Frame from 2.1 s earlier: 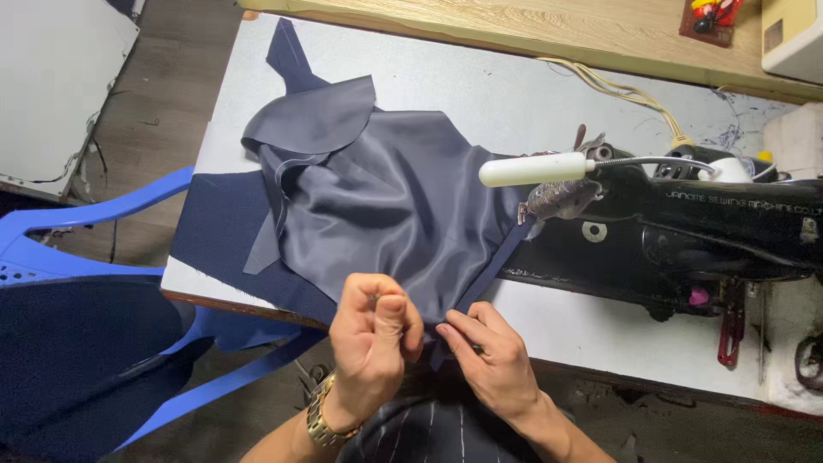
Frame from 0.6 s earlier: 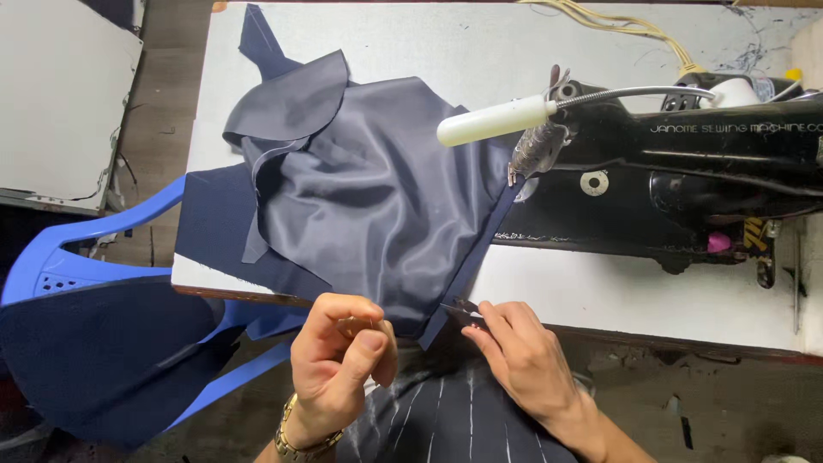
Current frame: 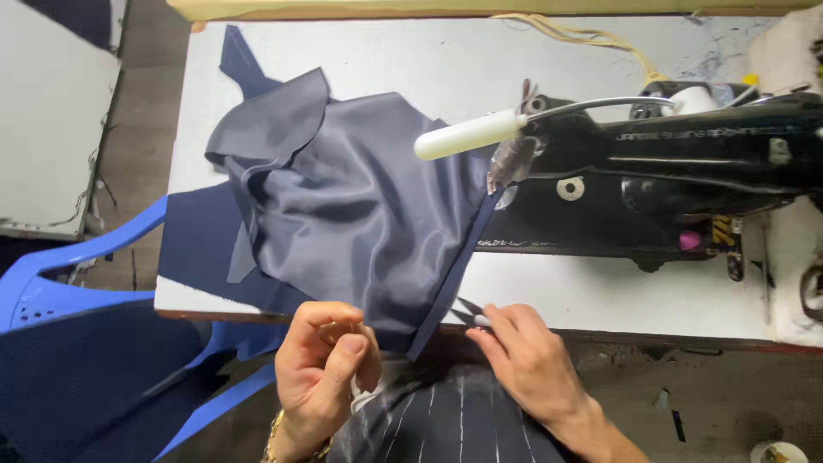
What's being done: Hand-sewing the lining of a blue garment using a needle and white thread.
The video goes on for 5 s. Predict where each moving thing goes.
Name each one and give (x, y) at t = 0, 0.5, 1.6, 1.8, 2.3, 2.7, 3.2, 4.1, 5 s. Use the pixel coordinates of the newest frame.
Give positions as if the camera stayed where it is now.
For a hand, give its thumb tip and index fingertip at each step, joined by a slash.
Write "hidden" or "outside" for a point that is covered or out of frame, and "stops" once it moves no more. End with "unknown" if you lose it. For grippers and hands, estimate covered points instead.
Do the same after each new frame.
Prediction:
navy garment with satin lining: (345, 212) (345, 212) (345, 212) (345, 212) (334, 195) (321, 197) (316, 196) (321, 177) (321, 182)
red-handled thread snips: (478, 318) (812, 293) hidden hidden (756, 264) stops
pink tailor's chalk: (689, 239) (689, 239) (655, 237) (649, 236) (653, 263) (496, 240) (473, 234) (478, 253) (387, 290)
left hand: (355, 343)/(360, 325) (746, 343)/(770, 329) outside (704, 389)/(711, 383) (437, 254)/(439, 213) (446, 259)/(441, 211) (447, 254)/(440, 205) (443, 177)/(428, 133) (357, 280)/(363, 259)
right hand: (476, 336)/(486, 316) (746, 307)/(768, 291) (709, 273)/(694, 298) (651, 243)/(657, 232) (653, 256)/(663, 246) (499, 242)/(494, 240) (477, 237)/(472, 231) (481, 257)/(475, 256) (386, 293)/(381, 288)

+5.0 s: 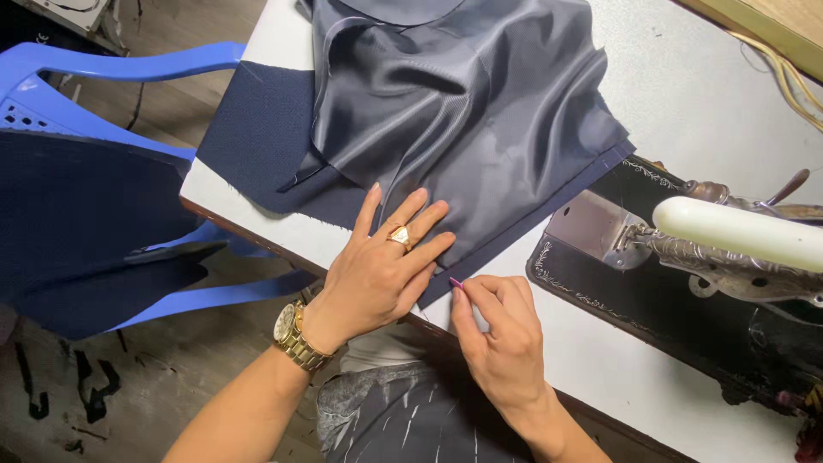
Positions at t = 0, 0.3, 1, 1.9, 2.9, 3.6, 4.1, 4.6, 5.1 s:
navy garment with satin lining: (444, 129) (445, 129) (755, 221) stops
pink tailor's chalk: (455, 283) (454, 282) hidden (800, 383) stops
left hand: (430, 260)/(449, 240) (431, 262)/(451, 241) (573, 369)/(603, 365) (658, 382)/(690, 376) (650, 368)/(664, 364) (645, 366)/(658, 361) (659, 383)/(666, 373) outside outside
right hand: (459, 291)/(456, 283) (459, 288)/(460, 285) (764, 376)/(774, 377) outside outside outside outside outside outside

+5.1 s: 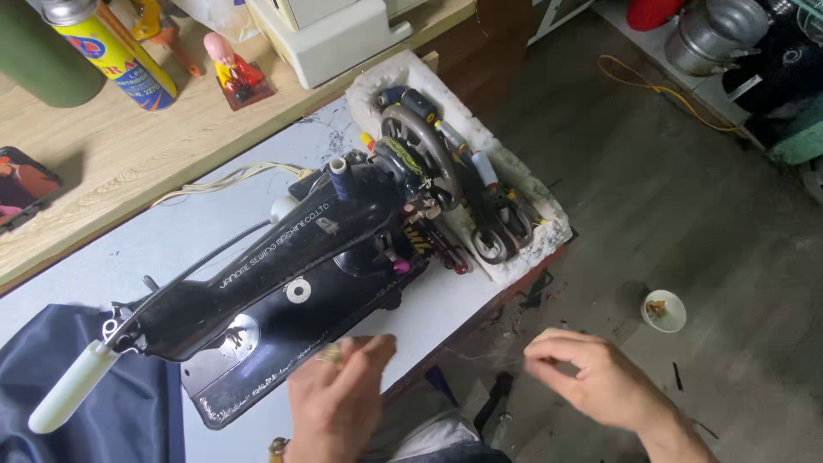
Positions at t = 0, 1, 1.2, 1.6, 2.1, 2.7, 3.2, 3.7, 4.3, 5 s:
hand-sewing needle: hidden hidden hidden hidden hidden (382, 341) (392, 346) (394, 345) stops
spool of white thread: (484, 167) (481, 162) (481, 161) (483, 168) (485, 176) (488, 187) stops
left hand: (388, 348)/(394, 348) (363, 364)/(367, 362) (367, 364)/(371, 358) (365, 367)/(367, 365) (360, 372)/(363, 374) (379, 347)/(383, 343) (392, 354)/(393, 343) (393, 353)/(396, 343) stops
right hand: (522, 366)/(522, 366) (503, 169)/(474, 156) (509, 181)/(481, 156) (495, 193)/(488, 183) (429, 273)/(429, 270) (408, 326)/(405, 291) (400, 335)/(393, 324) (403, 333)/(399, 332) (404, 333)/(400, 332) (411, 339)/(407, 318)

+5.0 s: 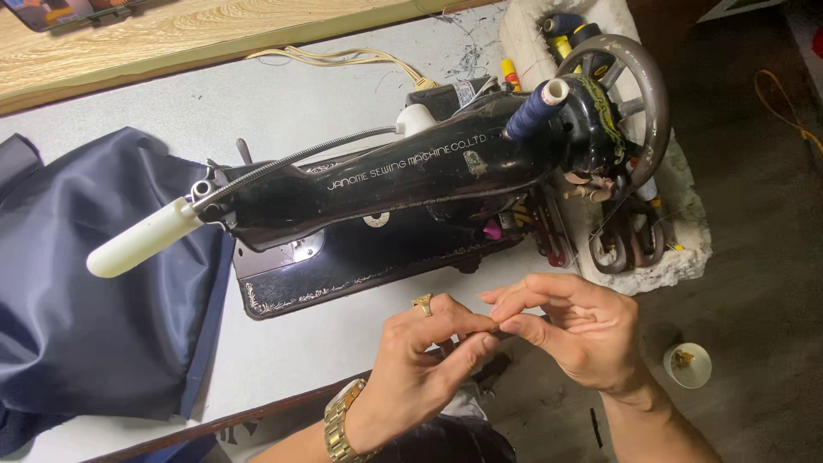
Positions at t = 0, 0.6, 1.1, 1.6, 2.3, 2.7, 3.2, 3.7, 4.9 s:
red-handled thread snips: (550, 242) (550, 242) (550, 242) (550, 242) (530, 252) (491, 269) (539, 293) (523, 303) (476, 263)
left hand: (492, 336)/(500, 328) (495, 338)/(500, 330) (497, 338)/(504, 331) (500, 327)/(503, 326) (525, 286)/(523, 287) (473, 290)/(470, 297) (529, 321)/(512, 322) (511, 329)/(499, 330) (528, 306)/(516, 314)
right hand: (506, 326)/(510, 302) (512, 328)/(525, 287) (517, 328)/(530, 287) (546, 284)/(545, 276) (568, 293)/(566, 283) (561, 289)/(562, 287) (550, 297)/(561, 290) (582, 301)/(620, 239) (533, 322)/(550, 271)

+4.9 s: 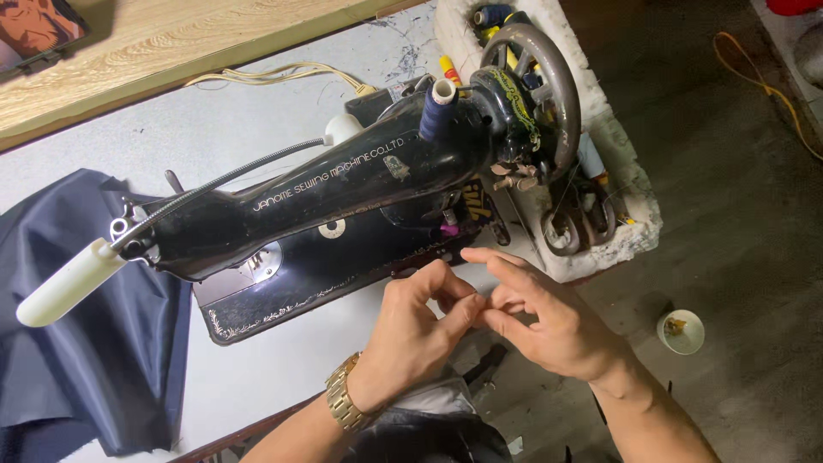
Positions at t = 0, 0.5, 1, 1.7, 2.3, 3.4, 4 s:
hand-sewing needle: hidden (471, 297) (488, 316) (490, 318) (490, 319) (455, 258) (329, 305)
long white thread: hidden (550, 216) (551, 214) (550, 213) (552, 213) (490, 229) (424, 246)
left hand: (479, 300)/(468, 309) (465, 300)/(452, 301) (496, 331)/(483, 330) (498, 331)/(487, 331) (499, 329)/(487, 332) (439, 272)/(434, 287) (289, 315)/(282, 322)
right hand: (488, 314)/(488, 263) (487, 297)/(489, 281) (498, 307)/(497, 292) (507, 310)/(516, 275) (499, 311)/(493, 308) (533, 254)/(538, 246) (565, 214)/(563, 209)

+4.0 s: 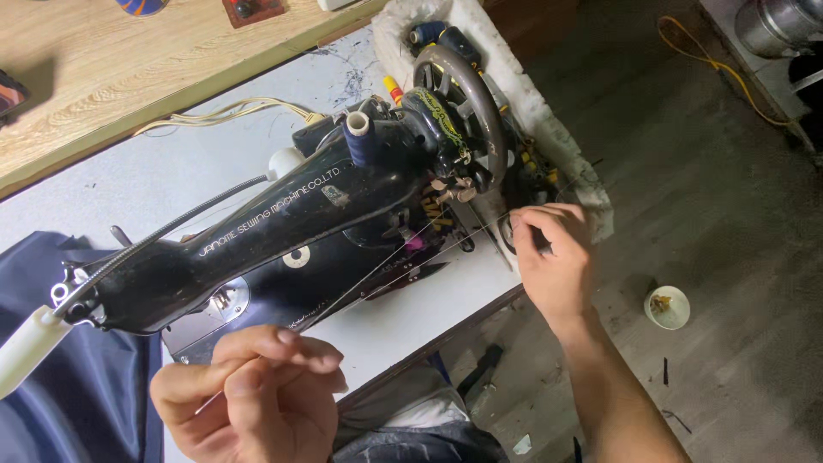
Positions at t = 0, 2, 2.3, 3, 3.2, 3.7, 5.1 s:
red-handled thread snips: (401, 280) (488, 221) (462, 246) (464, 254) stops
hand-sewing needle: (283, 345) hidden hidden hidden hidden hidden outside
long white thread: (379, 270) (345, 412) (281, 427) outside outside outside outside
right hand: (519, 217)/(516, 214) (484, 229)/(496, 214) (451, 257)/(473, 229) (526, 358)/(521, 352) (586, 364)/(559, 313) outside outside

